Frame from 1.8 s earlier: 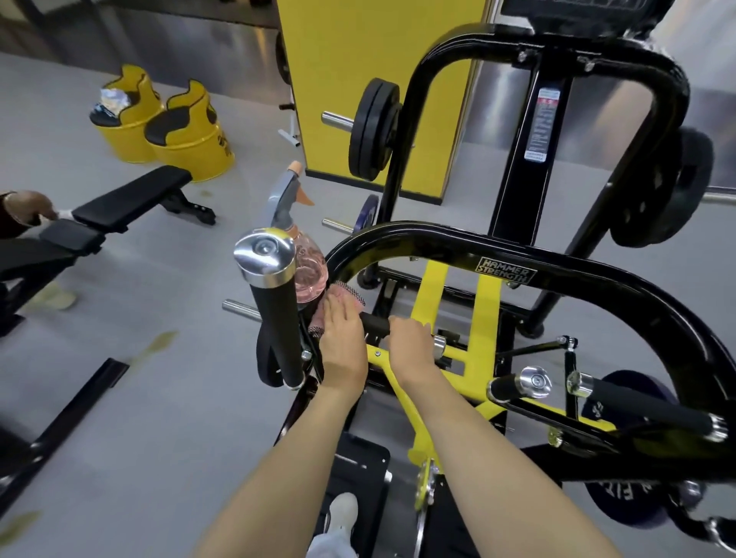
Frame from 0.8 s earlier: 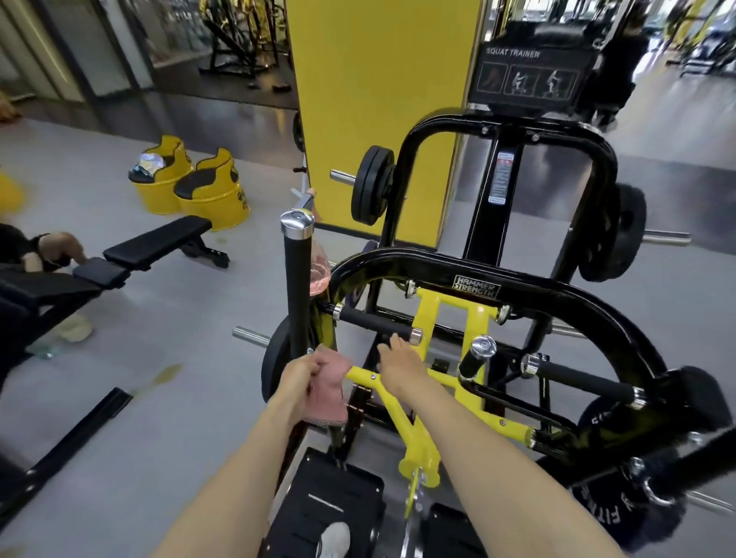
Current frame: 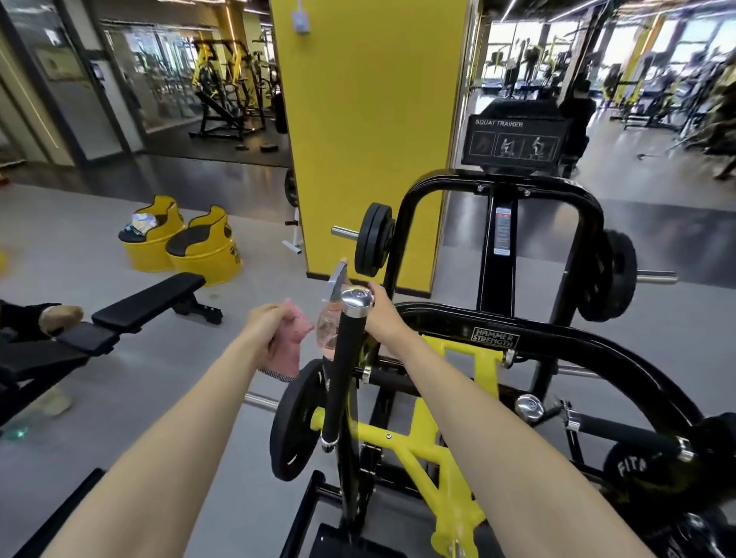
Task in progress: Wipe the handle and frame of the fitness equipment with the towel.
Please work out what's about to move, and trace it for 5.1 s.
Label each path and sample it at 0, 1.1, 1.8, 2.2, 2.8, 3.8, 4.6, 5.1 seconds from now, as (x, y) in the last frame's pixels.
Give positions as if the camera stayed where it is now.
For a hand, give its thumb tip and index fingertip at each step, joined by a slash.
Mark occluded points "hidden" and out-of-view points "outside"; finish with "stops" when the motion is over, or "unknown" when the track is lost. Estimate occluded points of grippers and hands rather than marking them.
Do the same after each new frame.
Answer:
pink towel: (286, 342) (296, 349) (320, 320) (357, 337) (326, 374) (316, 356) hidden hidden
clear pink spray bottle: (331, 316) (385, 379) (389, 408) (396, 422) (398, 430) (404, 429) hidden hidden
left hand: (295, 315)/(295, 314) (295, 342)/(311, 334) (322, 312)/(327, 321) (347, 336)/(360, 338) (311, 385)/(328, 374) (318, 343)/(323, 358) unknown
right hand: (333, 313)/(365, 285) (345, 338)/(342, 333) (359, 366)/(355, 366) (370, 382)/(366, 377) (374, 396)/(376, 388) (375, 392)/(375, 385) unknown

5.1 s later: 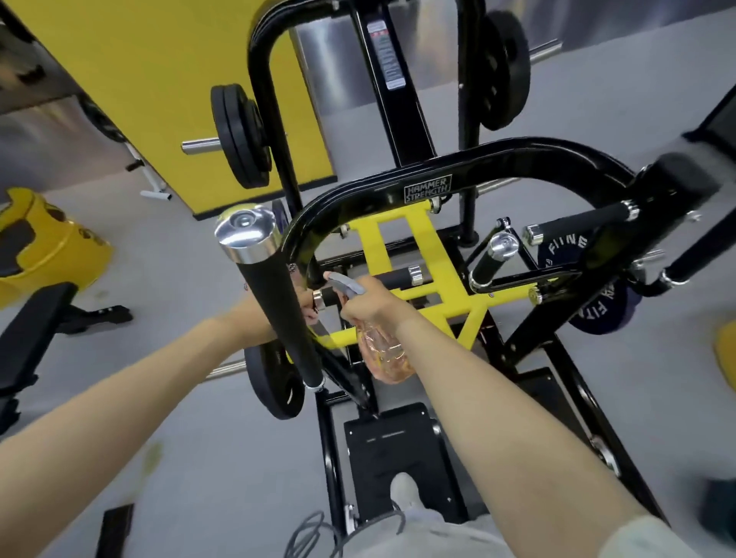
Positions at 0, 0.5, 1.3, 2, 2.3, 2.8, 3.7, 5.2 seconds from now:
pink towel: hidden (257, 293) (263, 313) (274, 387) (297, 354) (285, 346) (274, 259) (293, 483)
clear pink spray bottle: hidden (382, 341) (380, 337) (376, 339) (378, 340) (371, 345) (377, 347) (431, 463)

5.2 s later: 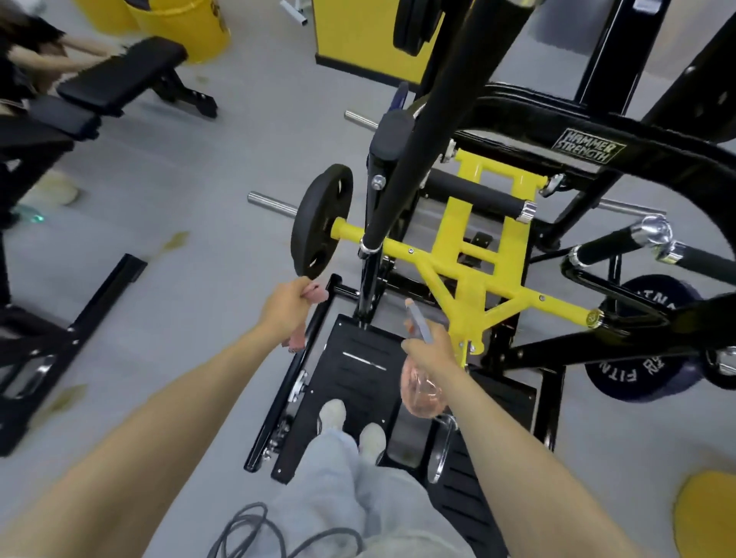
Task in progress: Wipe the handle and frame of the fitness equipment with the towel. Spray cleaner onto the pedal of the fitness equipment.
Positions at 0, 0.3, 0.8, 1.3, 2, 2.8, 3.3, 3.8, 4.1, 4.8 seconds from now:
pink towel: (306, 308) (336, 326) (326, 354) (310, 378) (311, 382) (323, 397) (301, 422) (293, 432) (295, 440) (318, 454)
clear pink spray bottle: (422, 372) (419, 381) (388, 374) (349, 397) (326, 407) (348, 428) (318, 469) (306, 478) (296, 500) (339, 491)
left hand: (301, 299)/(312, 302) (327, 316)/(339, 317) (327, 366)/(322, 352) (302, 372)/(307, 373) (307, 375)/(313, 378) (313, 393)/(319, 390) (293, 418)/(300, 419) (292, 427)/(296, 427) (287, 438)/(291, 433) (312, 447)/(318, 451)
right hand: (408, 346)/(406, 334) (405, 358)/(402, 347) (363, 371)/(353, 363) (352, 379)/(354, 370) (335, 384)/(336, 380) (367, 408)/(370, 409) (338, 449)/(340, 447) (325, 455)/(328, 455) (312, 478)/(314, 478) (350, 480)/(349, 489)

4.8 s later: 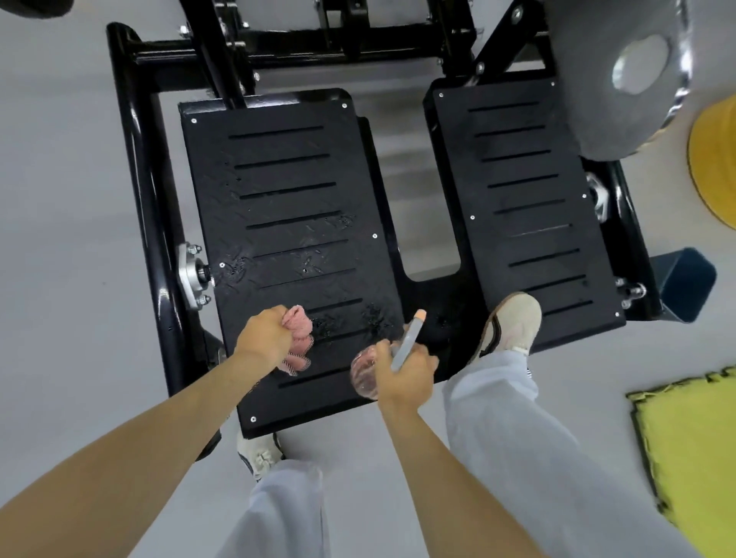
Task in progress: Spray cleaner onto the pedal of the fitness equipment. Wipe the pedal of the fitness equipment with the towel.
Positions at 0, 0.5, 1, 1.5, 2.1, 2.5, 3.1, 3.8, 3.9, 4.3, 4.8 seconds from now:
pink towel: (297, 338) (368, 320) (377, 311) (310, 289) (225, 307) (233, 291) (249, 279) (251, 297) (241, 300) (269, 302) (284, 318)
clear pink spray bottle: (382, 365) (478, 291) (485, 290) (470, 296) stops
left hand: (277, 334)/(294, 334) (351, 308)/(363, 313) (360, 301)/(376, 302) (301, 280)/(310, 270) (185, 267)/(217, 274) (192, 258)/(208, 258) (262, 302)/(266, 292) (237, 281)/(243, 263) (229, 266)/(235, 249) (247, 263)/(248, 242) (246, 327)/(293, 295)
right hand: (385, 340)/(392, 355) (473, 294)/(479, 285) (477, 302)/(489, 292) (327, 300)/(325, 285) (238, 300)/(242, 304) (244, 310)/(269, 308) (255, 238)/(241, 265) (261, 324)/(262, 323) (262, 334)/(257, 333) (288, 311)/(280, 318) (271, 291)/(264, 294)

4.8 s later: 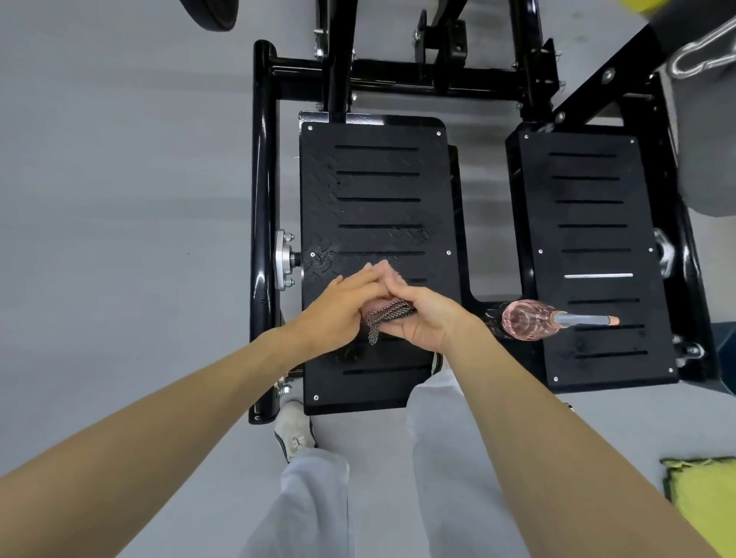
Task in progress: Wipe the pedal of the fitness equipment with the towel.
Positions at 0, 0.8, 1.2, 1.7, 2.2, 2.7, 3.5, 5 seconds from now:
pink towel: (385, 306) (336, 206) (330, 174) (345, 152) (316, 131) (314, 135) (335, 135) (417, 156)
left hand: (352, 308)/(397, 288) (342, 179)/(341, 186) (336, 159)/(331, 164) (342, 157)/(345, 144) (319, 136)/(327, 129) (316, 145)/(309, 131) (337, 153)/(332, 129) (409, 162)/(421, 153)
right hand: (382, 281)/(368, 283) (383, 200)/(381, 206) (392, 194)/(396, 178) (392, 207)/(415, 170) (396, 194)/(427, 165) (399, 195)/(429, 171) (417, 193)/(441, 173) (440, 205)/(447, 199)

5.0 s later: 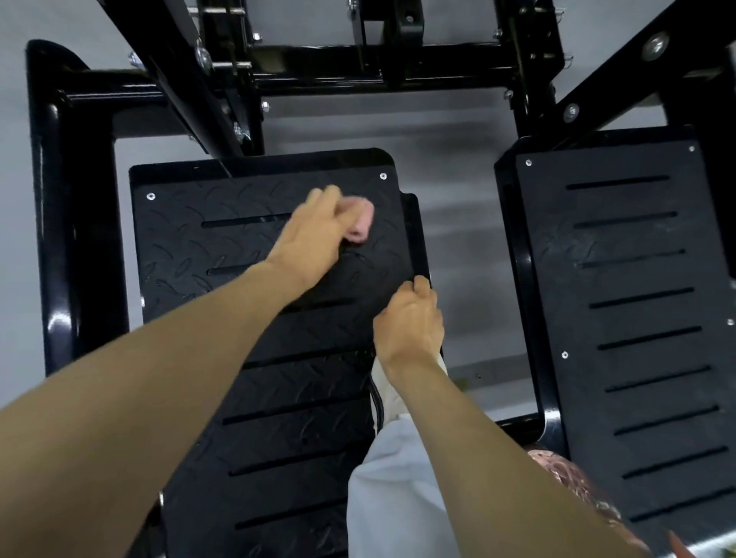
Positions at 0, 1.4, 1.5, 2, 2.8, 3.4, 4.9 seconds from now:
pink towel: (351, 219) (297, 274) (232, 253) (230, 323) (183, 297) (290, 322) (322, 257)
left hand: (338, 232)/(357, 213) (274, 288)/(301, 243) (203, 283)/(225, 240) (200, 341)/(236, 318) (175, 332)/(185, 286) (262, 335)/(303, 293) (299, 281)/(332, 237)
right hand: (394, 308)/(406, 290) (305, 316)/(351, 270) (297, 319)/(348, 273) (270, 360)/(330, 283) (271, 358)/(333, 287) (322, 341)/(365, 304) (372, 385)/(412, 346)

